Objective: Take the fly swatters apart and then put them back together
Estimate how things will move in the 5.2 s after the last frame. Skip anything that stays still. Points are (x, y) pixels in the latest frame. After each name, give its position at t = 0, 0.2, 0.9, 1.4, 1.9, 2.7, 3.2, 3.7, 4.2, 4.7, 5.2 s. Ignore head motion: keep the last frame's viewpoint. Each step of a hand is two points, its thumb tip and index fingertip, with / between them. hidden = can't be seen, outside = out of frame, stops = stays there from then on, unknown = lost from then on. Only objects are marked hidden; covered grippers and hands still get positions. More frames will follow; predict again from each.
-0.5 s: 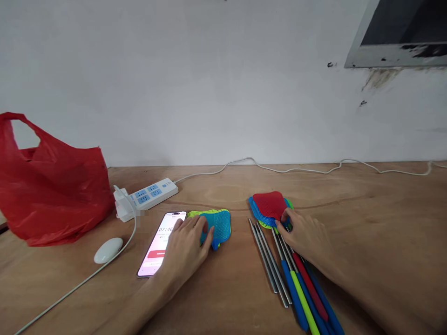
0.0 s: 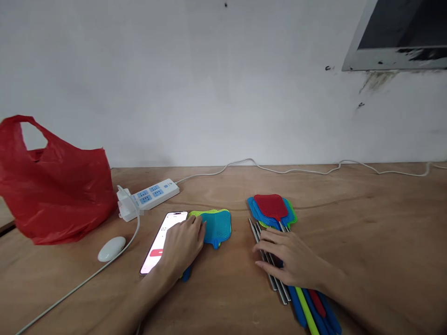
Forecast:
blue swatter handle: (187, 273) (187, 273) (207, 267) (222, 278) (235, 272) (232, 273) (229, 273) (230, 264) (230, 256) (231, 253) (230, 258)
left hand: (202, 223)/(198, 231) (201, 225)/(198, 231) (214, 230)/(209, 244) (225, 248)/(228, 256) (237, 270)/(228, 257) (226, 286)/(225, 275) (232, 276)/(226, 277) (231, 267)/(230, 268) (233, 260)/(233, 258) (233, 260)/(236, 253) (237, 266)/(233, 256)
right hand: (258, 263)/(255, 257) (258, 264)/(256, 261) (259, 263)/(257, 266) (260, 263)/(257, 264) (260, 262)/(258, 263) (261, 261)/(263, 260) (263, 257)/(258, 253) (265, 258)/(255, 249) (258, 265)/(255, 262) (263, 260)/(256, 259) (268, 256)/(262, 255)

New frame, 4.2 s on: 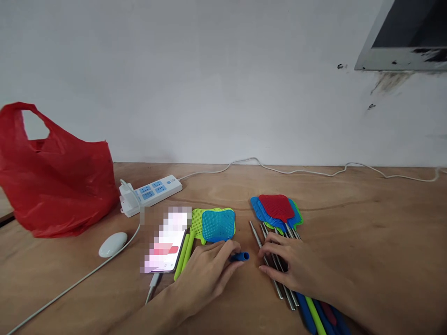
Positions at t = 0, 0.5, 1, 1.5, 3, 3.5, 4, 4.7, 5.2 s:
blue swatter handle: (237, 257) (238, 253) (237, 257) (238, 260) (259, 273) (285, 274) (290, 281) (322, 290) (338, 305)
telescopic metal rod: (265, 260) (268, 259) (274, 253) (282, 236) (286, 229) (297, 225) (295, 229) (283, 237) (281, 246)
blue swatter head: (219, 225) (219, 225) (219, 225) (219, 225) (219, 225) (230, 247) (233, 256) (232, 250) (230, 239)
left hand: (239, 260)/(239, 258) (238, 261)/(243, 254) (244, 267)/(240, 257) (243, 264)/(242, 257) (239, 256)/(240, 252) (235, 251)/(229, 237) (236, 299)/(238, 242) (240, 282)/(233, 226) (236, 257)/(229, 216)
right hand: (263, 266)/(261, 263) (269, 262)/(262, 260) (274, 257)/(268, 257) (283, 219)/(278, 220) (284, 222)/(277, 235) (293, 217)/(289, 235) (289, 220)/(289, 238) (277, 224)/(271, 240) (274, 229)/(268, 249)

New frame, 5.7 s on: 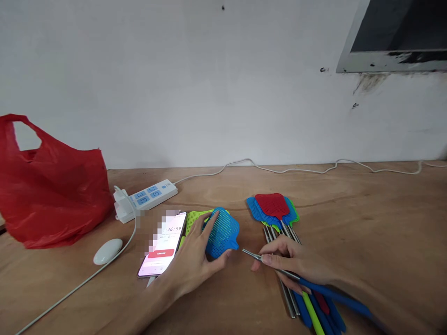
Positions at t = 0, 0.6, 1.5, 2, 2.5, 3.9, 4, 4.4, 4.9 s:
blue swatter handle: (335, 297) (333, 295) (329, 297) (246, 271) (226, 253) hidden hidden hidden (216, 266)
telescopic metal rod: (269, 262) (267, 261) (274, 256) (267, 229) (251, 235) (253, 251) (253, 252) (253, 255) (248, 251)
blue swatter head: (223, 234) (223, 233) (229, 222) (285, 193) (290, 211) (303, 217) (302, 216) (304, 219) (316, 214)
left hand: (227, 248)/(221, 210) (230, 251)/(221, 209) (218, 229)/(207, 201) (224, 233)/(224, 246) (231, 254)/(230, 260) (237, 260)/(230, 271) (237, 259)/(231, 270) (234, 264)/(229, 273) (219, 265)/(211, 278)
right hand: (259, 256)/(252, 276) (257, 257)/(252, 272) (258, 248)/(264, 265) (272, 216)/(260, 221) (262, 230)/(252, 228) (266, 244)/(272, 251) (266, 244)/(272, 250) (265, 252)/(269, 253) (279, 234)/(284, 240)

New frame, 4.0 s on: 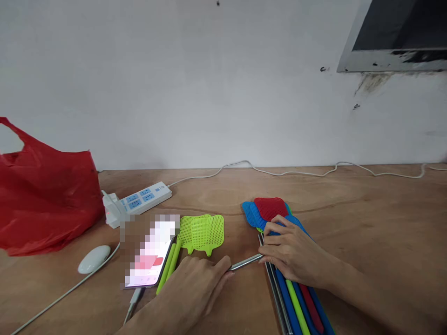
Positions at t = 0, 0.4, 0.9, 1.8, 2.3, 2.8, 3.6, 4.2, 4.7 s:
blue swatter handle: hidden hidden (206, 276) (181, 278) (208, 282) (197, 277) (198, 273) (212, 268) (297, 295)
telescopic metal rod: (246, 262) (245, 266) (240, 261) (233, 262) (235, 273) (231, 262) (232, 254) (242, 242) (283, 242)
blue swatter head: (297, 226) (299, 230) (311, 225) (309, 221) (292, 239) (274, 241) (276, 233) (274, 213) (255, 196)
left hand: (228, 270)/(222, 281) (225, 275)/(220, 284) (208, 278)/(201, 290) (188, 282)/(181, 295) (216, 286)/(208, 299) (208, 276)/(205, 290) (216, 269)/(210, 284) (218, 273)/(217, 282) (220, 270)/(218, 281)
right hand: (259, 254)/(265, 260) (258, 263)/(262, 264) (274, 243)/(278, 250) (284, 246)/(281, 252) (259, 267)/(256, 276) (283, 224)/(279, 208) (275, 216)/(270, 213) (264, 227)/(258, 226) (265, 214)/(269, 229)

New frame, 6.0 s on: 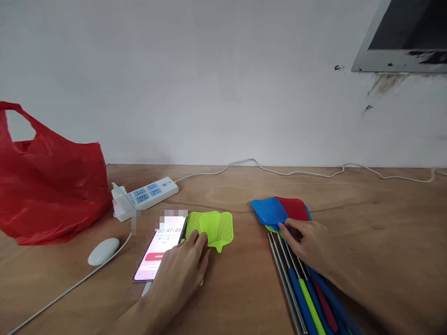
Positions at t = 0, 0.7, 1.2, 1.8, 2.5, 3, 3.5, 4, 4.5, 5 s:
green swatter handle: (198, 275) (223, 272) (226, 271) (231, 264) (260, 281) (261, 275) (320, 298) (323, 302) (324, 302) (353, 320)
telescopic metal rod: (284, 283) (284, 283) (283, 284) (281, 235) (291, 238) (290, 240) (288, 228) (281, 236) (282, 238) (277, 273)
green swatter head: (217, 229) (217, 229) (217, 229) (217, 229) (217, 229) (217, 229) (228, 243) (231, 247) (231, 250) (230, 239)
left hand: (202, 249)/(204, 254) (224, 273)/(228, 273) (227, 272)/(226, 276) (229, 271)/(227, 275) (231, 270)/(236, 269) (224, 260)/(229, 260) (221, 255)/(226, 244) (230, 269)/(224, 237) (229, 273)/(224, 240) (227, 256)/(217, 232)
right hand: (280, 225)/(291, 241) (271, 258)/(282, 262) (275, 258)/(284, 267) (287, 225)/(283, 228) (283, 235)/(277, 242) (279, 244)/(270, 251) (286, 227)/(281, 243) (277, 235)/(274, 253) (278, 234)/(274, 254) (275, 271)/(261, 261)

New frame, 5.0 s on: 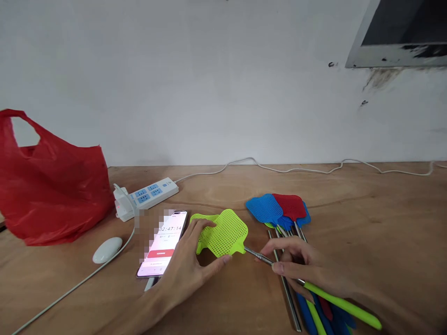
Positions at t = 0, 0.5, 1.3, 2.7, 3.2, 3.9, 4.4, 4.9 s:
green swatter handle: (342, 304) (341, 305) (338, 306) (239, 255) (218, 251) (224, 257) (228, 262) (228, 262)
telescopic metal rod: (271, 263) (269, 263) (269, 262) (266, 235) (248, 233) (253, 248) (253, 254) (252, 254)
green swatter head: (226, 234) (225, 231) (218, 229) (311, 204) (289, 213) (297, 225) (307, 231) (308, 230)
left hand: (226, 251)/(216, 229) (224, 249)/(214, 226) (212, 230)/(207, 211) (232, 259)/(234, 256) (224, 252)/(222, 260) (225, 261)/(221, 262) (231, 266)/(228, 272) (231, 265)/(226, 273)
right hand: (271, 263)/(259, 256) (268, 266)/(259, 261) (268, 267)/(260, 256) (276, 229)/(261, 227) (309, 202)/(309, 188) (268, 241)/(263, 246) (264, 249)/(264, 250) (264, 248)/(266, 251)

